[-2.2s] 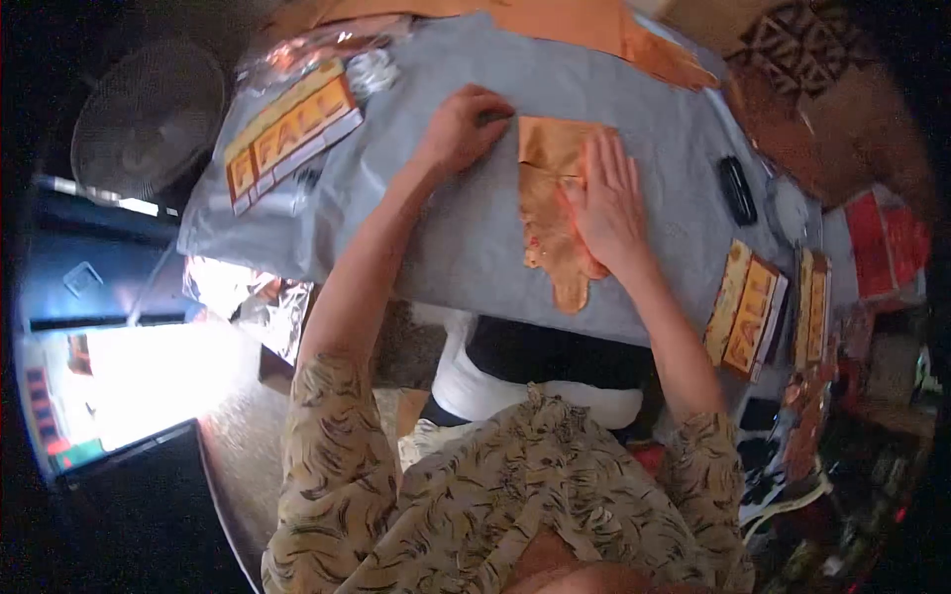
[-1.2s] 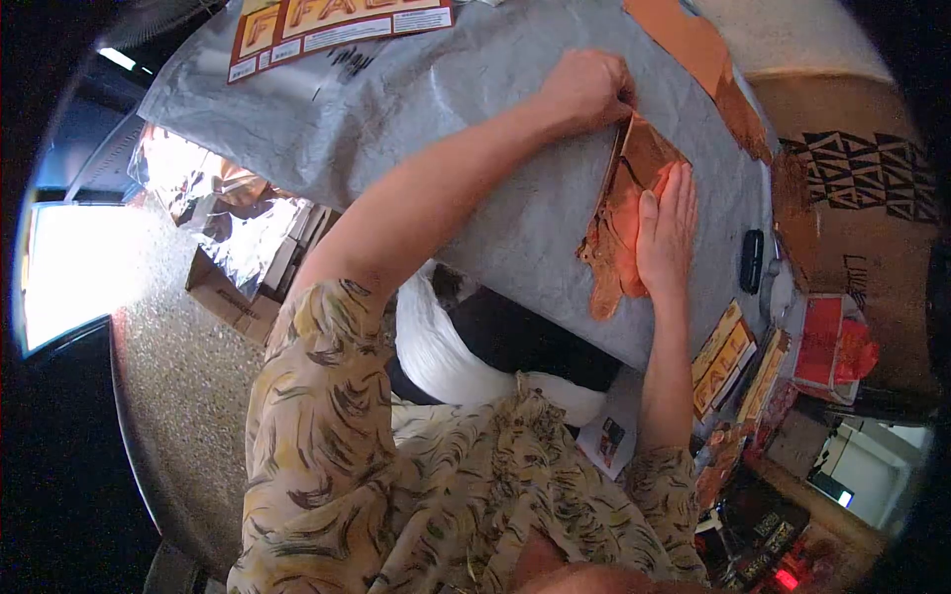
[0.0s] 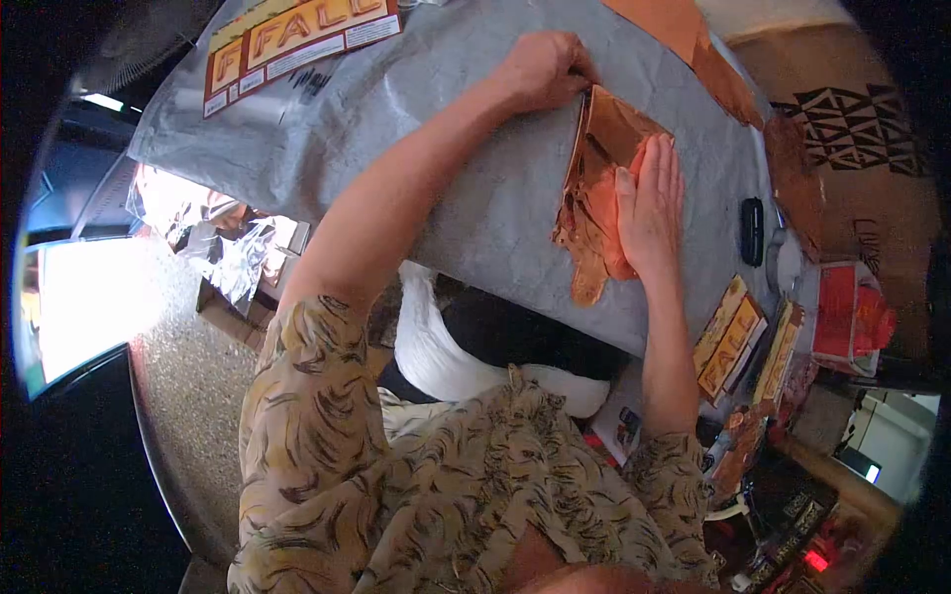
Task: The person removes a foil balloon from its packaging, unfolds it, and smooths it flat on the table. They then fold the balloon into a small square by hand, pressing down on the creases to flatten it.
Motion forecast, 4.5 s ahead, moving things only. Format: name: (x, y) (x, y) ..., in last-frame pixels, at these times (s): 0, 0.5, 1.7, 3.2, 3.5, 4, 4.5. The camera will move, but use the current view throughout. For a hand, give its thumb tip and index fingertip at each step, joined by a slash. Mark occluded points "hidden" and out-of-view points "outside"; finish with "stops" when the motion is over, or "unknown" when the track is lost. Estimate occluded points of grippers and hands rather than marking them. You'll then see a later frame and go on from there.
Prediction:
left hand: (583, 84)/(596, 79) (605, 146)/(619, 104) (580, 104)/(578, 64) (588, 103)/(587, 73) (583, 89)/(582, 76) (582, 84)/(584, 77) (597, 88)/(620, 71)

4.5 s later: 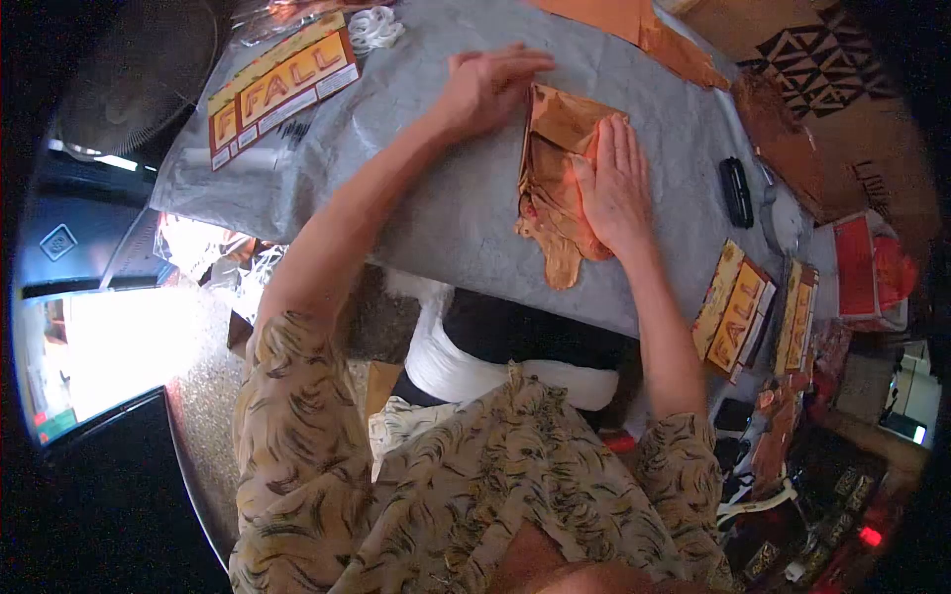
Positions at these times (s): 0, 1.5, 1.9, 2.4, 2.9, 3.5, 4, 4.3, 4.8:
copper foil balloon: (565, 175) (579, 184) (577, 181) (576, 183) (580, 182) (584, 182) (586, 177) (587, 165) (580, 157)
right hand: (578, 158)/(611, 121) (624, 173)/(619, 139) (656, 145)/(645, 114) (640, 189)/(615, 165) (643, 186)/(619, 169) (643, 194)/(625, 173) (645, 200)/(622, 182) (644, 203)/(629, 178) (629, 209)/(624, 184)

